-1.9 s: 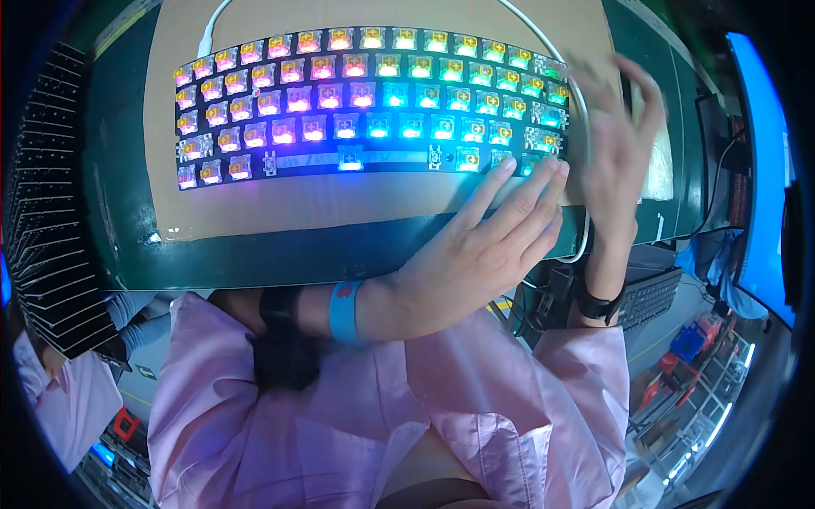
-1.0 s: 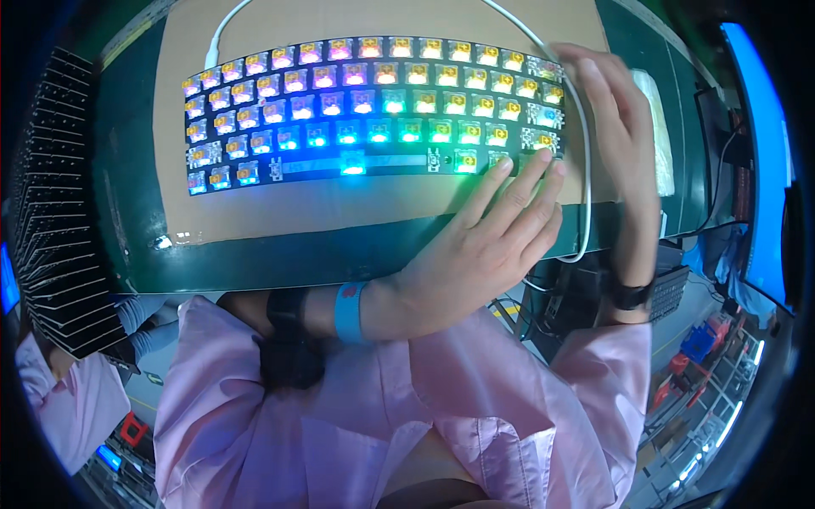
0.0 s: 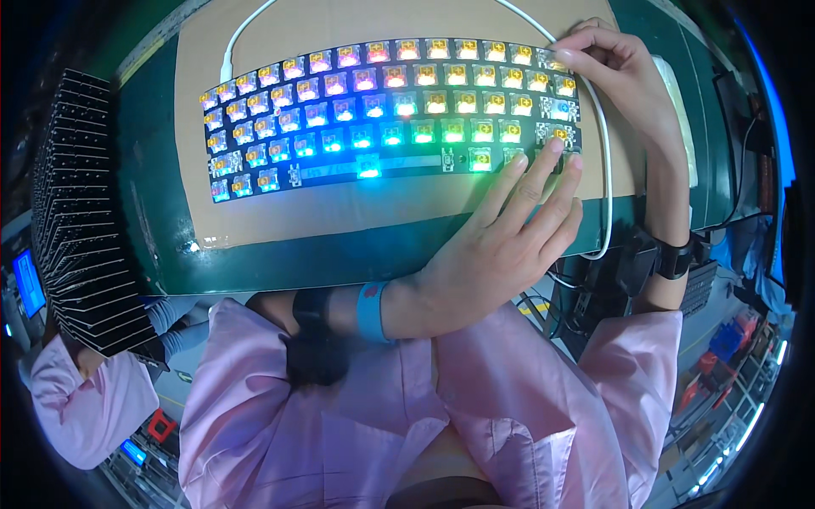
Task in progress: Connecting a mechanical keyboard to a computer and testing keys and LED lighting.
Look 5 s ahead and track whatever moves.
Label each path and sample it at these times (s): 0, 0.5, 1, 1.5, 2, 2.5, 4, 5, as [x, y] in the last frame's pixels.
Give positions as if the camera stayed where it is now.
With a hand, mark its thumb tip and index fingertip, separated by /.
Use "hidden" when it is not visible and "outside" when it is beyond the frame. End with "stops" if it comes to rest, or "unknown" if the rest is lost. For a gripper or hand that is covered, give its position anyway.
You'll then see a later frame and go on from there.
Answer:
left hand: [541, 238]/[564, 205] [543, 239]/[564, 208] [536, 236]/[566, 206] [525, 247]/[565, 211] [526, 247]/[565, 210] [540, 243]/[560, 209] [544, 241]/[562, 213] [549, 241]/[565, 211]
right hand: [568, 61]/[557, 51] [557, 83]/[558, 37] [568, 90]/[625, 87] [597, 67]/[633, 73] [581, 156]/[588, 80] [605, 156]/[607, 89] [603, 139]/[596, 87] [609, 142]/[610, 83]

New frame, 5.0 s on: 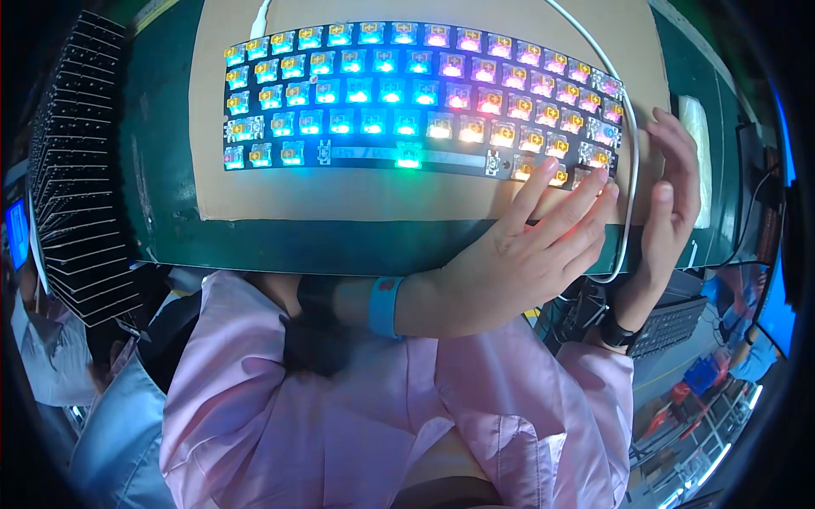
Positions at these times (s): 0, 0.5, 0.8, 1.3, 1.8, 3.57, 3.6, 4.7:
right hand: [642, 173]/[653, 117] [616, 171]/[615, 136] [625, 170]/[618, 130] [640, 174]/[634, 134] [664, 191]/[675, 130] [629, 191]/[621, 166] [627, 190]/[619, 166] [623, 174]/[633, 125]

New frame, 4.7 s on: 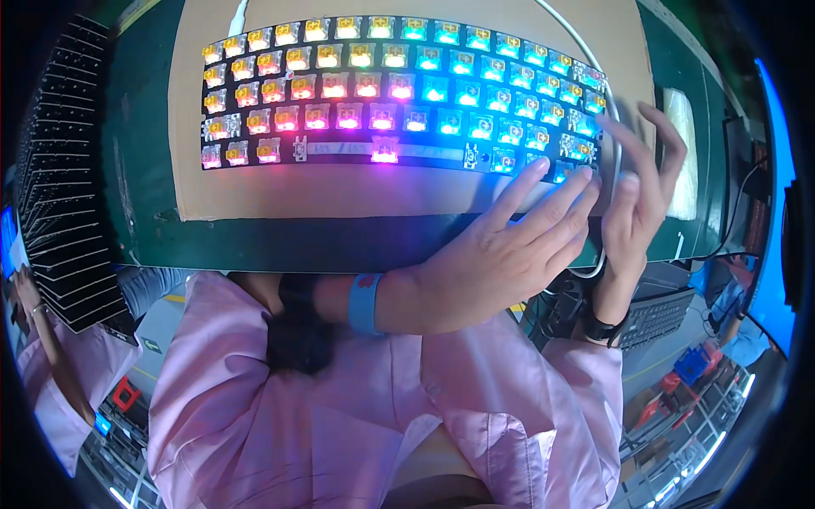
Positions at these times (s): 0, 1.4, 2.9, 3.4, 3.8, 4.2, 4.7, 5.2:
left hand: [547, 257]/[567, 226] [553, 256]/[564, 235] [547, 248]/[585, 208] [565, 238]/[589, 205] [570, 236]/[588, 205] [563, 238]/[579, 210] [550, 254]/[588, 222] [545, 259]/[589, 224]
right hand: [605, 165]/[615, 116] [599, 146]/[605, 120] [590, 168]/[625, 75] [599, 138]/[623, 77] [606, 141]/[614, 98] [635, 159]/[641, 123] [600, 158]/[615, 109] [620, 140]/[616, 100]

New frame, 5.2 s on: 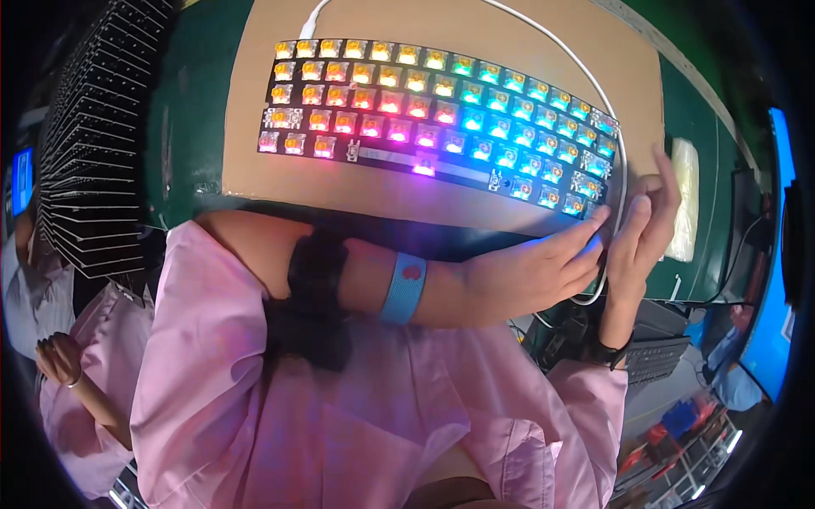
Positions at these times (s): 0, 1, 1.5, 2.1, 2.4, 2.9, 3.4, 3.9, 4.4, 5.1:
left hand: [550, 285]/[593, 257] [556, 277]/[593, 255] [537, 266]/[572, 240] [549, 274]/[588, 246] [559, 278]/[600, 251] [546, 274]/[592, 250] unknown
right hand: [628, 184]/[628, 148] [632, 175]/[650, 123] [463, 150]/[412, 97] [656, 160]/[648, 108] [632, 190]/[627, 155] [647, 184]/[648, 155] [637, 176]/[634, 144] [646, 187]/[657, 147] [664, 323]/[701, 321] [551, 447]/[553, 454]

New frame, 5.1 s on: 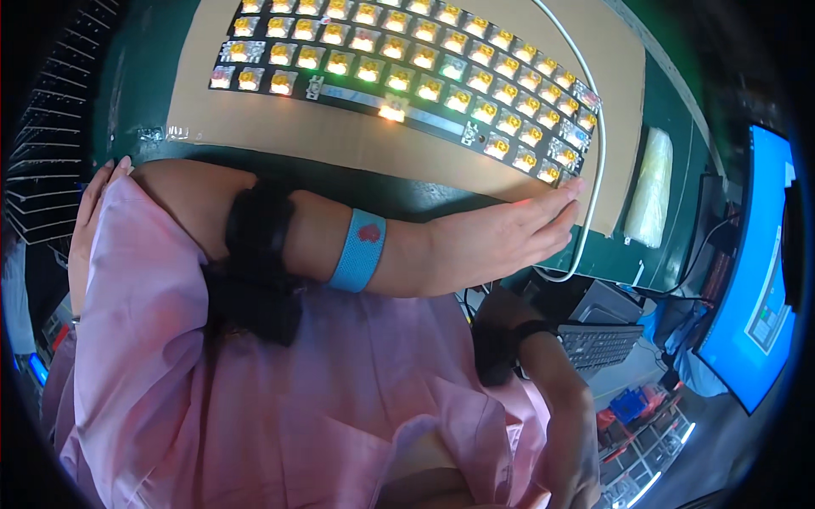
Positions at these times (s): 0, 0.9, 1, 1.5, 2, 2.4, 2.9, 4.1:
left hand: [511, 243]/[567, 227] [507, 252]/[559, 231] [510, 251]/[562, 231] [511, 251]/[563, 229] [512, 243]/[564, 223] [510, 252]/[566, 235] [508, 247]/[544, 223] [514, 236]/[545, 219]
right hand: [526, 430]/[533, 439] [605, 167]/[604, 127] [609, 172]/[614, 130] [607, 164]/[618, 126] [606, 170]/[626, 136] [563, 397]/[615, 400] [593, 151]/[612, 131] unknown

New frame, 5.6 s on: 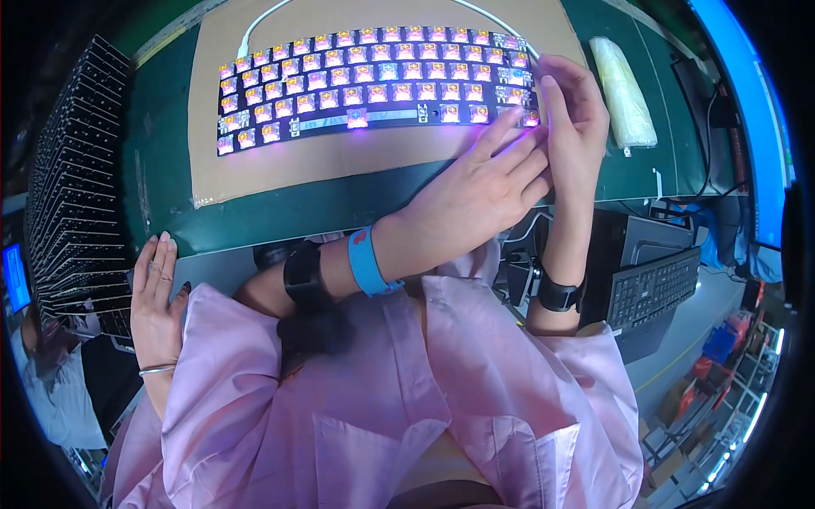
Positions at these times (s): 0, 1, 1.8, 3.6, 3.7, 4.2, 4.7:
left hand: [514, 194]/[540, 173] [513, 196]/[533, 174] [162, 96]/[152, 73] [517, 206]/[539, 178] [519, 207]/[540, 177] stops
right hand: [546, 80]/[544, 62] [543, 84]/[543, 65] [539, 85]/[538, 67] [566, 88]/[546, 45] [574, 85]/[562, 40] [558, 73]/[534, 33] [561, 78]/[533, 39]

